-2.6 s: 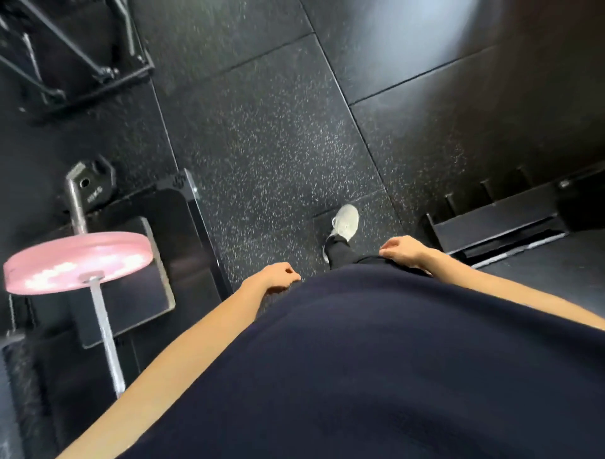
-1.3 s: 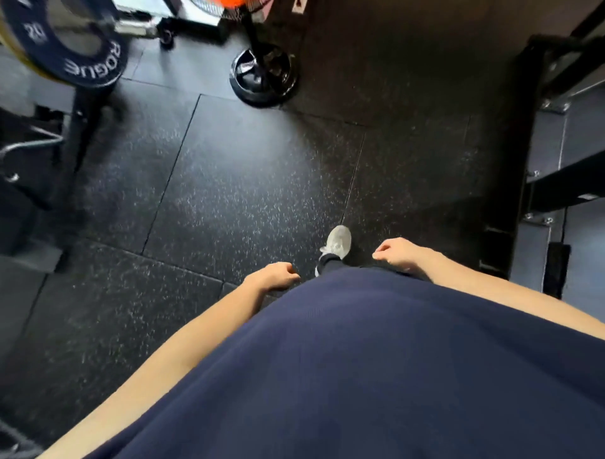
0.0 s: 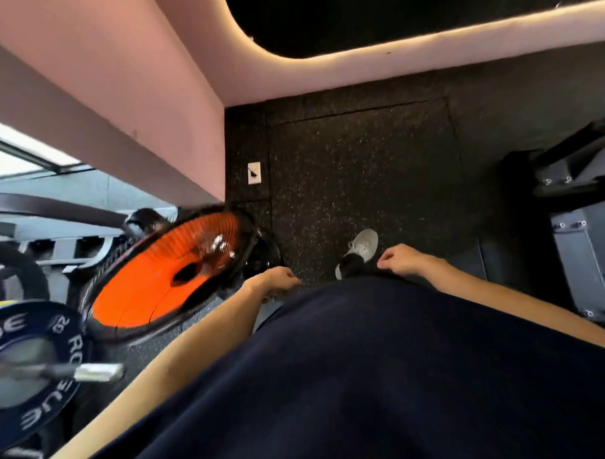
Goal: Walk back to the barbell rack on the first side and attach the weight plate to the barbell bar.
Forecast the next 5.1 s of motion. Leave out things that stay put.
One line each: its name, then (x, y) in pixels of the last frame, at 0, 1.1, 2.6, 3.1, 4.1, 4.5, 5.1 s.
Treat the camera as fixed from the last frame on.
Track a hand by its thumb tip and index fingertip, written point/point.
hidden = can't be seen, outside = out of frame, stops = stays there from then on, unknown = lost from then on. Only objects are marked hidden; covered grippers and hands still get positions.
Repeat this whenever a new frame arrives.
left hand: (300, 277)/(295, 281) (376, 102)/(376, 106) unknown
right hand: (379, 261)/(379, 263) (387, 157)/(392, 169) unknown

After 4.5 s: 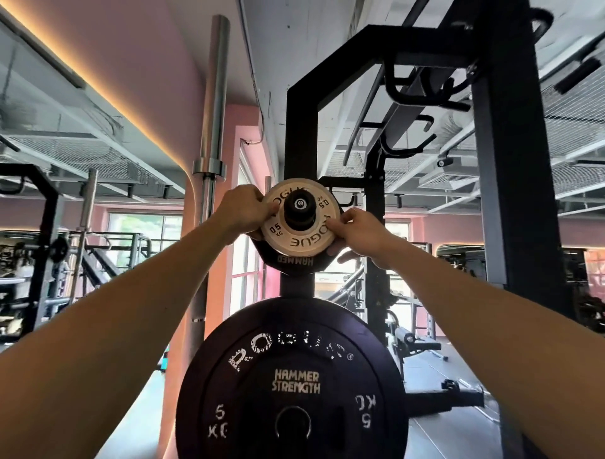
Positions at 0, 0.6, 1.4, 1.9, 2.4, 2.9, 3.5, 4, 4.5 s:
small white Rogue weight plate: (301, 218) (338, 220) outside outside outside outside outside outside outside
left hand: (277, 204)/(267, 209) (301, 193)/(288, 193) unknown
right hand: (327, 221)/(334, 225) (391, 228)/(395, 230) unknown

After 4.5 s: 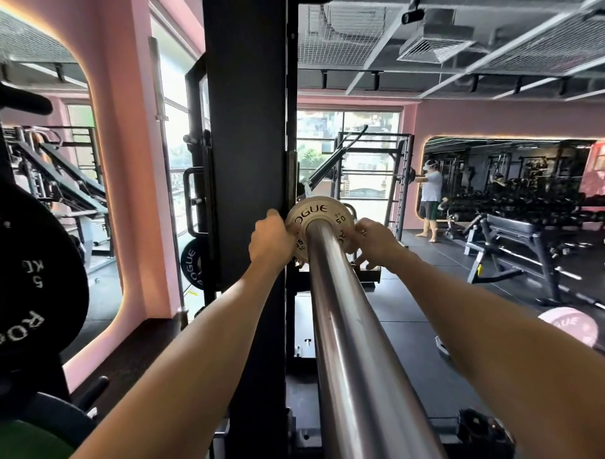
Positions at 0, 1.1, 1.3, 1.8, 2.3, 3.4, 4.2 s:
black barbell collar clamp: (475, 426) (475, 426) (475, 426) (475, 426) (478, 426) outside hidden
left hand: (296, 226)/(280, 229) (564, 362)/(523, 337) (531, 371)/(507, 352) (487, 418)/(474, 405) (482, 453)/(477, 441) outside unknown
right hand: (343, 229)/(351, 238) outside (593, 395)/(591, 379) (516, 418)/(516, 412) (510, 442)/(504, 436) outside unknown

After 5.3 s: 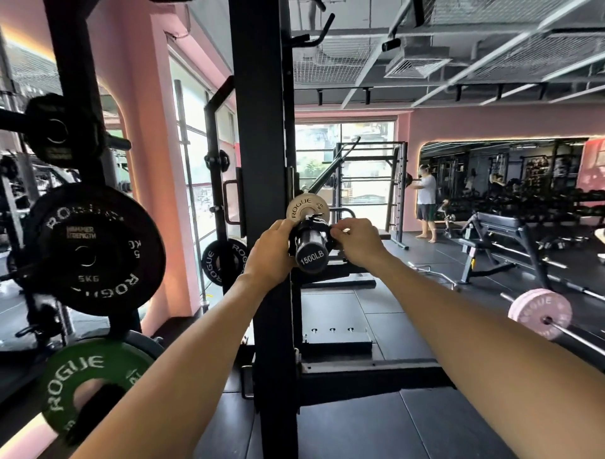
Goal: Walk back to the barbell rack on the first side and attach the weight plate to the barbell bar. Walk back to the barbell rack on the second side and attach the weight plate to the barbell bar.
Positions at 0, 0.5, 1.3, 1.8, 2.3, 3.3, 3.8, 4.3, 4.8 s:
black barbell collar clamp: (312, 233) (310, 221) (309, 212) (309, 211) (309, 207) (308, 212) hidden hidden hidden
left hand: (300, 254)/(300, 222) (301, 230)/(302, 215) (300, 223)/(305, 203) (295, 221)/(306, 201) (305, 191)/(298, 205) (295, 212)/(295, 227) (301, 370)/(288, 385) outside outside
right hand: (333, 228)/(331, 228) (327, 217)/(330, 215) (323, 200)/(325, 205) (322, 210)/(313, 196) (320, 212)/(308, 191) (322, 232)/(321, 231) (340, 387)/(346, 378) outside outside

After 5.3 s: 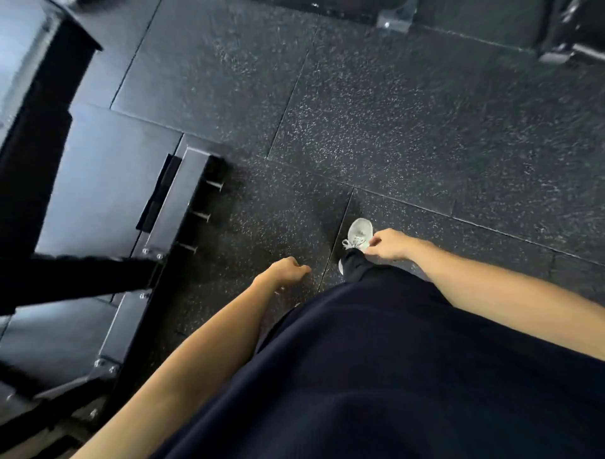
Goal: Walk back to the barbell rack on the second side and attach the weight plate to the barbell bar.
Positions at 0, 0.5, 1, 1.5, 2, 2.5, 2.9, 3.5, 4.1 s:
left hand: (309, 263)/(297, 268) (312, 149)/(301, 158) (248, 46)/(243, 62) outside outside outside outside outside outside
right hand: (364, 248)/(369, 245) (384, 138)/(386, 140) (311, 14)/(316, 22) outside outside outside outside outside outside

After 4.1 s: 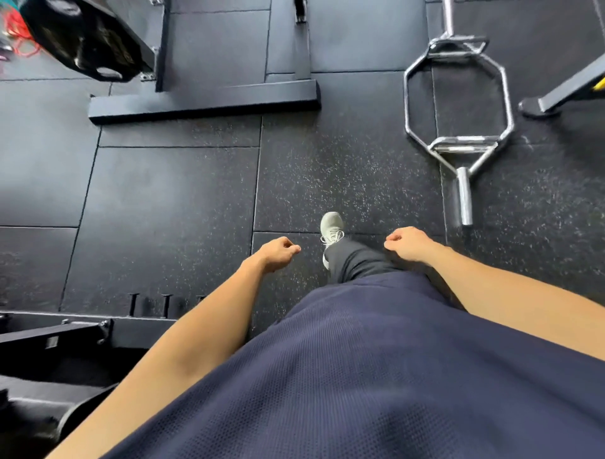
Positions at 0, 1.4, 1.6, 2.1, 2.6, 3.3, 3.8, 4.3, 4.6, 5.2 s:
left hand: (299, 247)/(292, 251) (65, 88)/(74, 102) (34, 80)/(45, 94) outside outside outside outside outside outside unknown
right hand: (385, 245)/(387, 248) (110, 40)/(117, 44) (71, 26)/(79, 31) outside/(7, 27) outside outside outside outside outside unknown

